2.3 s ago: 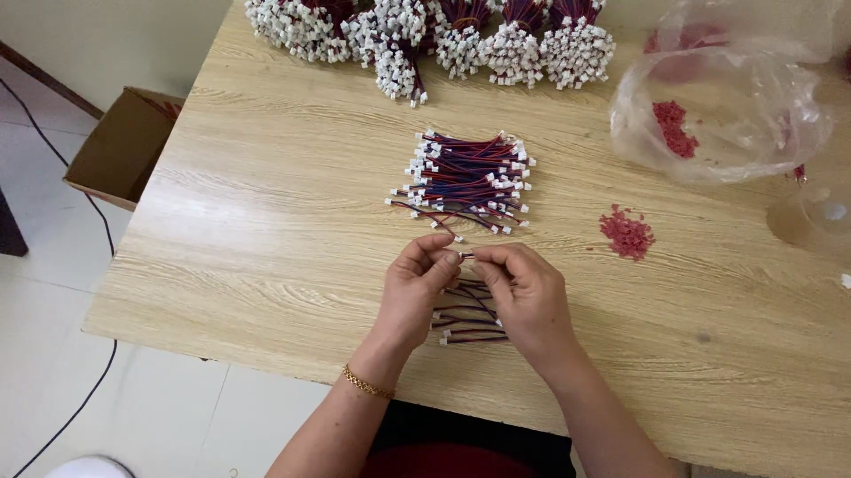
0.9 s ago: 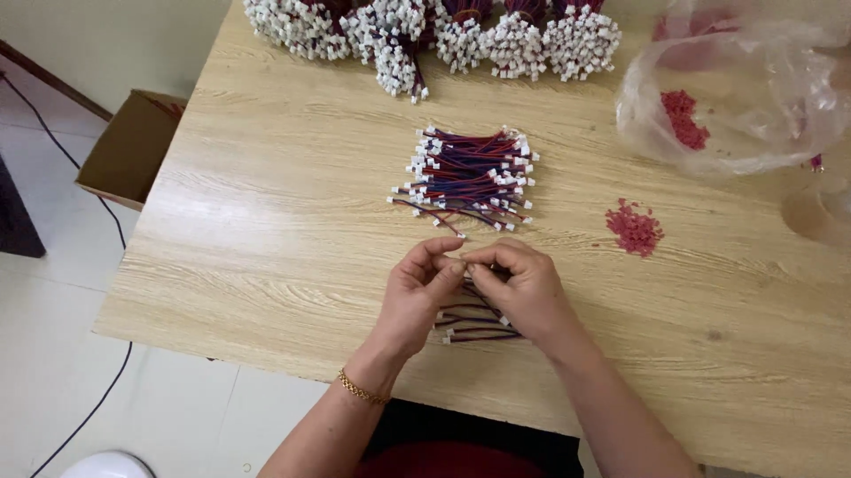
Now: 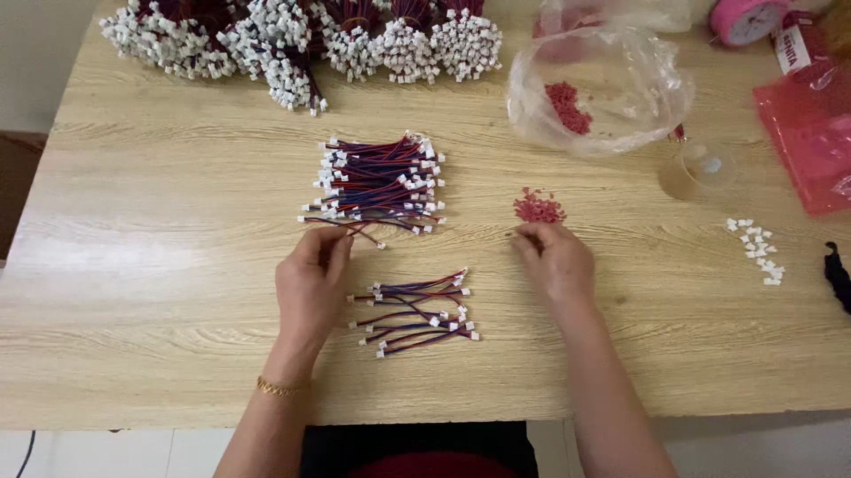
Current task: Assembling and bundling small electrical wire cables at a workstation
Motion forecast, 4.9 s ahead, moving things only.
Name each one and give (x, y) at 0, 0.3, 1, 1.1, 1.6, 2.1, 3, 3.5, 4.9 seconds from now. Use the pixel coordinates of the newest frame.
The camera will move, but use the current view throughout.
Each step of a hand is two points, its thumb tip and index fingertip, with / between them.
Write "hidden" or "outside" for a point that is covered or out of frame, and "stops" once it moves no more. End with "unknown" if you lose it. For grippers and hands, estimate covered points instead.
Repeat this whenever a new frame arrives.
short red and blue cable with white connectors: (375, 222) (405, 251) (394, 269) (393, 269) (405, 266) (408, 266) (422, 274) (424, 277) (419, 273)
left hand: (347, 243)/(345, 235) (370, 262)/(363, 254) (372, 263)/(377, 255) (372, 262)/(375, 255) (373, 263)/(369, 251) (377, 263)/(372, 254) (385, 268)/(380, 257) (384, 270)/(379, 256) (329, 237)/(321, 223)
right hand: (515, 243)/(519, 233) (508, 236)/(511, 234) (427, 263)/(426, 254) (424, 262)/(424, 253) (393, 269)/(392, 264) (401, 271)/(396, 267) (385, 274)/(378, 265) (390, 274)/(386, 265) (392, 284)/(375, 280)

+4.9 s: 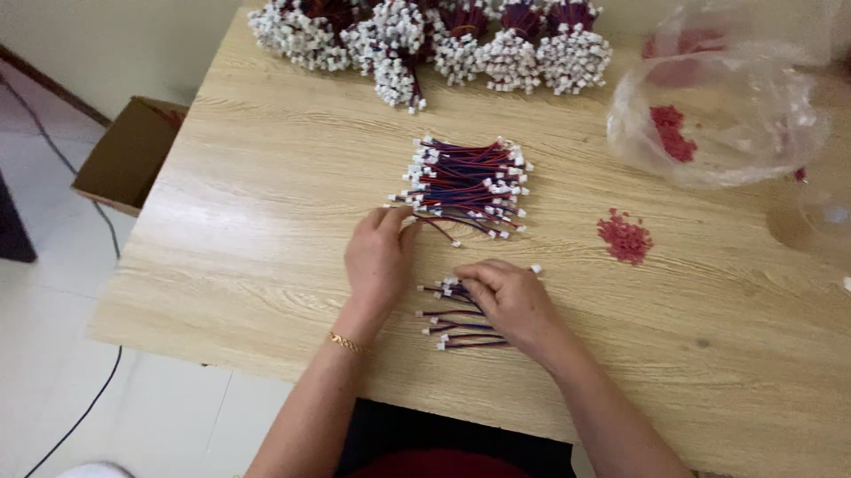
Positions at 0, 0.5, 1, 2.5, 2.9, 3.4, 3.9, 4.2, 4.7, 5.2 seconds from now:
short red and blue cable with white connectors: (455, 220) (461, 230) (484, 248) (470, 255) (478, 261) (494, 272) (499, 275) (499, 276) (494, 268) (495, 283)
left hand: (414, 225)/(410, 211) (421, 231)/(419, 222) (446, 250)/(442, 241) (453, 257)/(455, 249) (454, 257)/(455, 249) (460, 265)/(456, 251) (460, 265)/(456, 249) (462, 269)/(460, 256) (432, 220)/(436, 210) (446, 217)/(446, 211)
right hand: (470, 279)/(453, 273) (625, 276)/(616, 255) (607, 276)/(608, 265) (478, 265)/(477, 257) (465, 262)/(465, 254) (461, 270)/(462, 254) (465, 273)/(467, 263) (473, 274)/(467, 263) (473, 276)/(457, 266) (605, 281)/(610, 271)

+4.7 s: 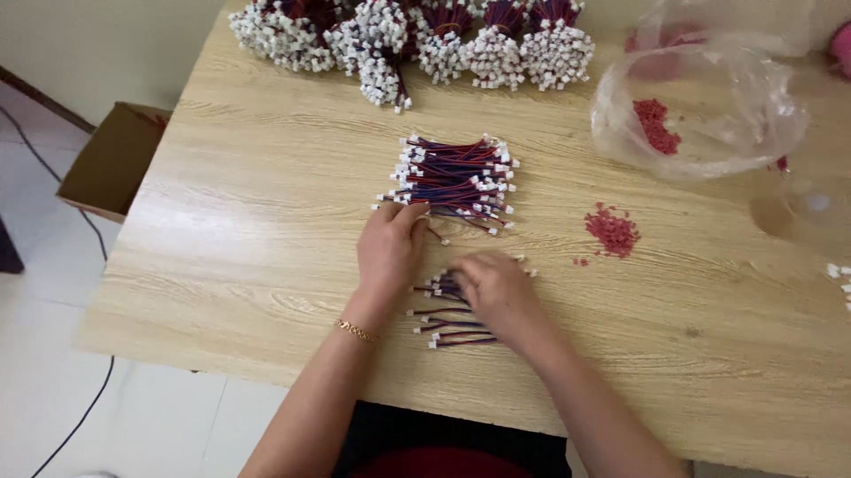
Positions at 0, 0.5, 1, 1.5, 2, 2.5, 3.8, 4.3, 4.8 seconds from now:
short red and blue cable with white connectors: hidden (460, 214) (454, 213) (480, 234) (480, 259) (496, 279) (485, 283) (485, 283) hidden
short red and blue cable with white connectors: (416, 218) (416, 218) (416, 218) (416, 218) (416, 218) (416, 218) (412, 224) (444, 234) (476, 255)
left hand: (421, 220)/(425, 210) (436, 217)/(436, 211) (436, 221)/(434, 212) (442, 244)/(443, 233) (453, 262)/(446, 242) (459, 270)/(454, 250) (382, 215)/(376, 205) (403, 240)/(404, 234) (433, 263)/(432, 254)
right hand: (463, 275)/(447, 265) (595, 276)/(599, 267) (575, 264)/(583, 264) (504, 274)/(501, 258) (465, 262)/(465, 256) (462, 274)/(464, 267) (597, 269)/(597, 257) (583, 270)/(590, 264) (603, 266)/(603, 262)

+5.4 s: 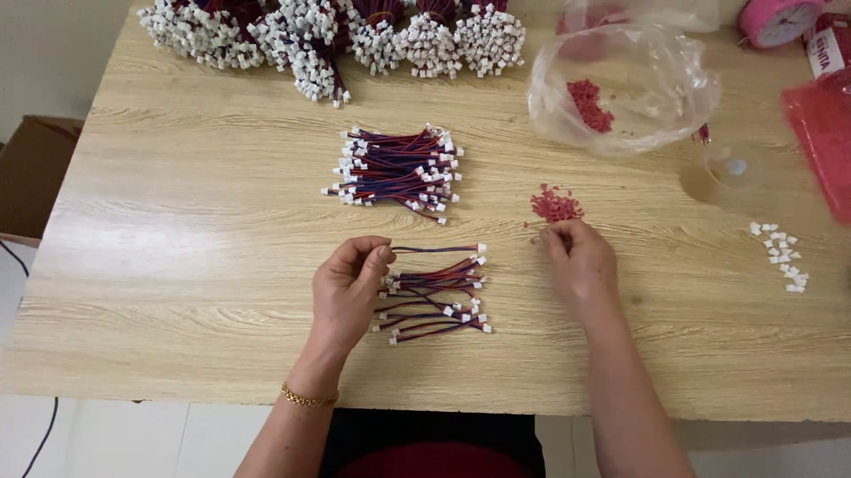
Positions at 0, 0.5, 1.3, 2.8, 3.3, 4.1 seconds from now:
short red and blue cable with white connectors: (431, 250) (436, 258) (438, 279) (450, 268) (452, 264) (447, 271)
left hand: (383, 249)/(387, 243) (392, 257)/(394, 251) (395, 270)/(397, 262) (399, 263)/(396, 250) (407, 258)/(407, 243) (401, 263)/(400, 245)
right hand: (548, 236)/(549, 234) (520, 228)/(527, 228) (518, 251)/(515, 242) (409, 276)/(407, 266) (416, 267)/(420, 251) (412, 275)/(410, 265)

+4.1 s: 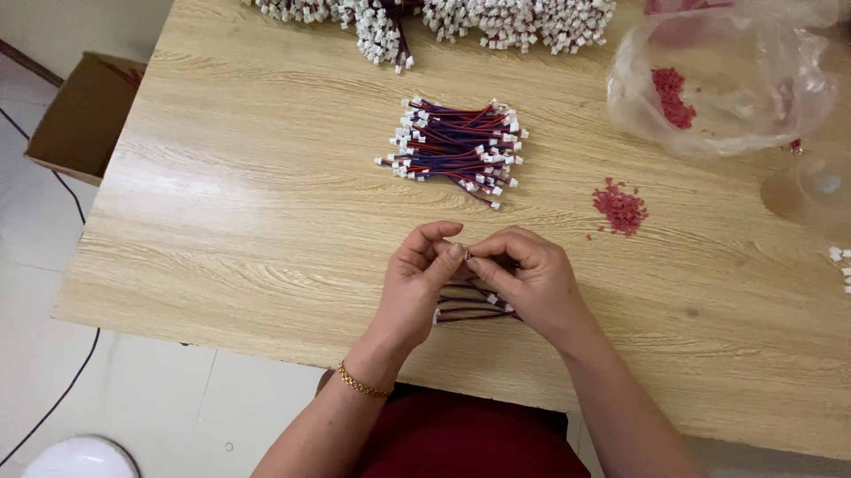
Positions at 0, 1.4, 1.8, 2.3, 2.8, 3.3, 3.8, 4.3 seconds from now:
short red and blue cable with white connectors: hidden hidden (445, 174) (452, 174) (465, 230) (510, 229) (505, 233) (496, 256)
left hand: (457, 247)/(458, 229) (413, 178)/(411, 169) (418, 178)/(418, 183) (415, 173)/(413, 169) (434, 215)/(440, 217) (444, 225)/(440, 212) (447, 237)/(444, 219) (445, 236)/(442, 218)
right hand: (470, 262)/(470, 252) (552, 235)/(547, 221) (594, 244)/(602, 236) (607, 234)/(608, 230) (489, 241)/(481, 232) (467, 236)/(464, 230) (455, 249)/(455, 242) (459, 251)/(455, 242)

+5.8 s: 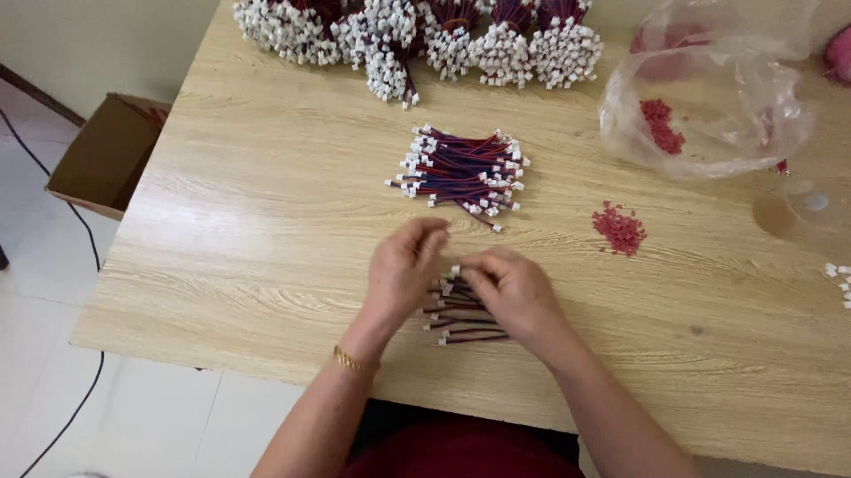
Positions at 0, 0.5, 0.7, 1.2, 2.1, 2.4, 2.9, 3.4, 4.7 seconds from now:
short red and blue cable with white connectors: (497, 275) (519, 273) (519, 273) (519, 273) hidden hidden hidden hidden hidden
short red and blue cable with white connectors: hidden hidden (465, 196) (458, 198) (469, 247) (502, 258) (499, 269) (506, 277) (487, 281)
left hand: (444, 233)/(445, 224) (436, 194)/(432, 189) (439, 198)/(435, 192) (432, 200)/(429, 195) (448, 249)/(455, 236) (453, 256)/(446, 234) (454, 262)/(447, 239) (456, 264)/(454, 242) (428, 214)/(421, 196)
right hand: (470, 273)/(458, 263) (620, 264)/(617, 250) (613, 266)/(616, 252) (601, 251)/(608, 250) (474, 265)/(474, 245) (470, 262)/(464, 254) (460, 264)/(460, 258) (458, 270)/(459, 259) (495, 266)/(487, 263)

